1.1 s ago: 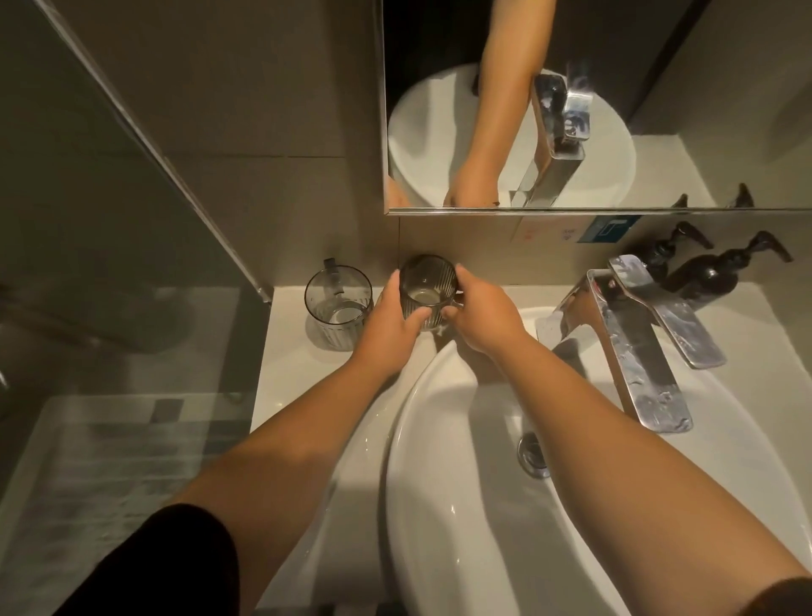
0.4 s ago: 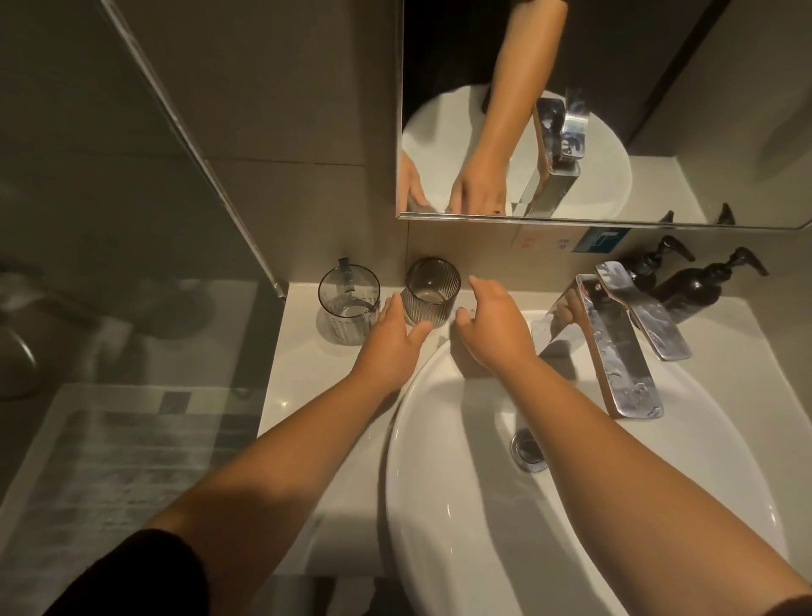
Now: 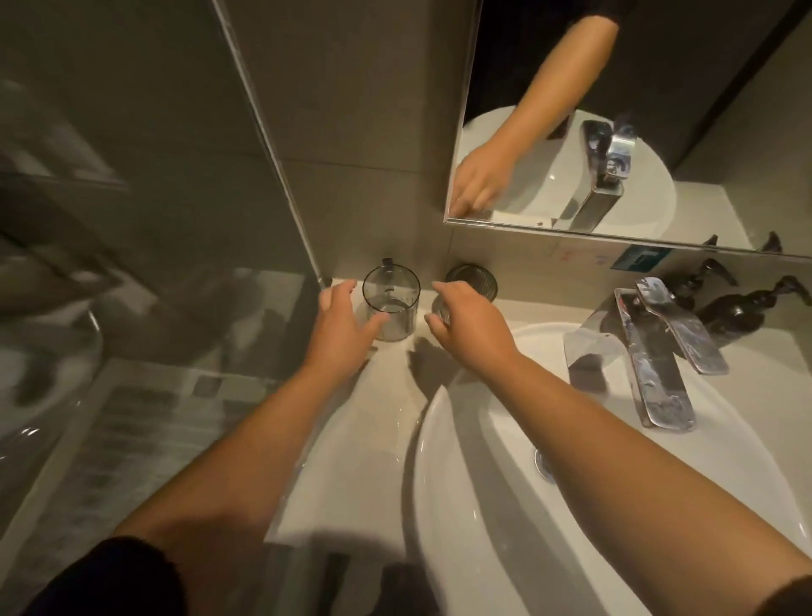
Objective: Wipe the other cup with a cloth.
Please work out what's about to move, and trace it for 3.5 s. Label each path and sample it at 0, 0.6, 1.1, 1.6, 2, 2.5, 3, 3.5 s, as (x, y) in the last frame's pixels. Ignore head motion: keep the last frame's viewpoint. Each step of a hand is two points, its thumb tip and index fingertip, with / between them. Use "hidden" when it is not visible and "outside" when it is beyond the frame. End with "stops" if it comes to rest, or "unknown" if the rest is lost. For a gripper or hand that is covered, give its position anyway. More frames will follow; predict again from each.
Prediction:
clear glass mug with handle: (391, 300) (389, 299) (380, 314) (385, 300) (385, 303) (395, 300) (397, 293) (401, 287)
left hand: (384, 314)/(357, 287) (400, 314)/(371, 268) (367, 284)/(373, 285) (364, 294)/(377, 297) (360, 280)/(370, 286) (369, 283)/(369, 281) (374, 281)/(380, 286) (375, 272)/(381, 272)
right hand: (429, 313)/(434, 280) (394, 322)/(408, 281) (384, 333)/(395, 267) (377, 321)/(410, 286) (388, 320)/(400, 299) (393, 315)/(427, 278) (399, 304)/(423, 278) (407, 295)/(432, 264)

